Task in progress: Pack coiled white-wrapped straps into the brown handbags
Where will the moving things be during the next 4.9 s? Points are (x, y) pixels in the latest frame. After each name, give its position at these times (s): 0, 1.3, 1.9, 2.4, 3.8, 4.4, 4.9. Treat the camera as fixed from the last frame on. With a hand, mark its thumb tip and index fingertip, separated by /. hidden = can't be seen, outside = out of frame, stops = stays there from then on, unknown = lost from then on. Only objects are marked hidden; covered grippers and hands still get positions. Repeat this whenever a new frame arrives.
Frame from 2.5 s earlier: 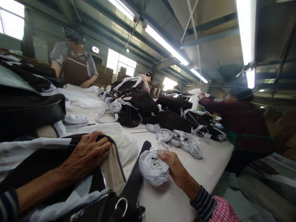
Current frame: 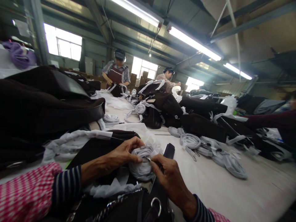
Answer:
coiled white-wrapped strap with metal clasps: (143, 163) (144, 172) (152, 169) (155, 170) (153, 170) (149, 170) (148, 168)
left hand: (144, 162)/(143, 149) (144, 173)/(149, 158) (149, 162)/(152, 158) (153, 175)/(152, 168) (149, 174)/(153, 156) (149, 177)/(155, 161) (151, 176)/(154, 161)
right hand: (152, 162)/(150, 168) (153, 167)/(154, 176) (159, 166)/(160, 169) (159, 165)/(160, 168) (161, 160)/(160, 162) (153, 171)/(155, 172) (157, 170)/(156, 172)

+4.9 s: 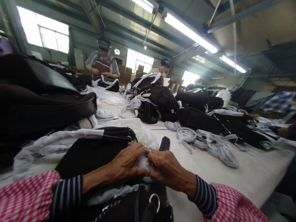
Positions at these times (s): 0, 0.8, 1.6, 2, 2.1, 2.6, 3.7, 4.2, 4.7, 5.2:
coiled white-wrapped strap with metal clasps: (144, 164) (150, 166) (152, 167) (152, 165) (154, 165) (152, 167) (151, 169) (149, 167) (146, 168) (149, 170)
left hand: (146, 172)/(150, 156) (146, 173)/(149, 157) (149, 173)/(153, 157) (150, 171)/(153, 159) (150, 171)/(152, 159) (145, 161)/(150, 159) (148, 164)/(148, 171) (141, 160)/(143, 151) (135, 159)/(142, 154) (143, 160)/(144, 154)
right hand: (153, 166)/(151, 167) (159, 157)/(157, 157) (191, 180)/(184, 175) (159, 166)/(154, 166) (165, 165)/(161, 170) (169, 170)/(167, 172) (153, 158)/(150, 158) (153, 157)/(149, 161) (151, 158)/(147, 160) (151, 160)/(149, 159)

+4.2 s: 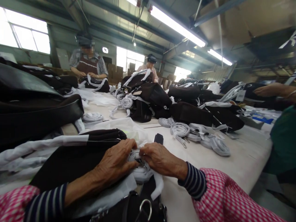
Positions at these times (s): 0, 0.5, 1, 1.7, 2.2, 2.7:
left hand: (133, 162)/(135, 152) (126, 162)/(134, 155) (135, 161)/(136, 155) (133, 161)/(137, 152) (138, 161)/(138, 154) (137, 159)/(138, 154)
right hand: (145, 156)/(141, 161) (143, 158)/(139, 161) (143, 160)/(140, 160) (151, 162)/(149, 165) (149, 159)/(148, 162) (148, 157)/(140, 152)

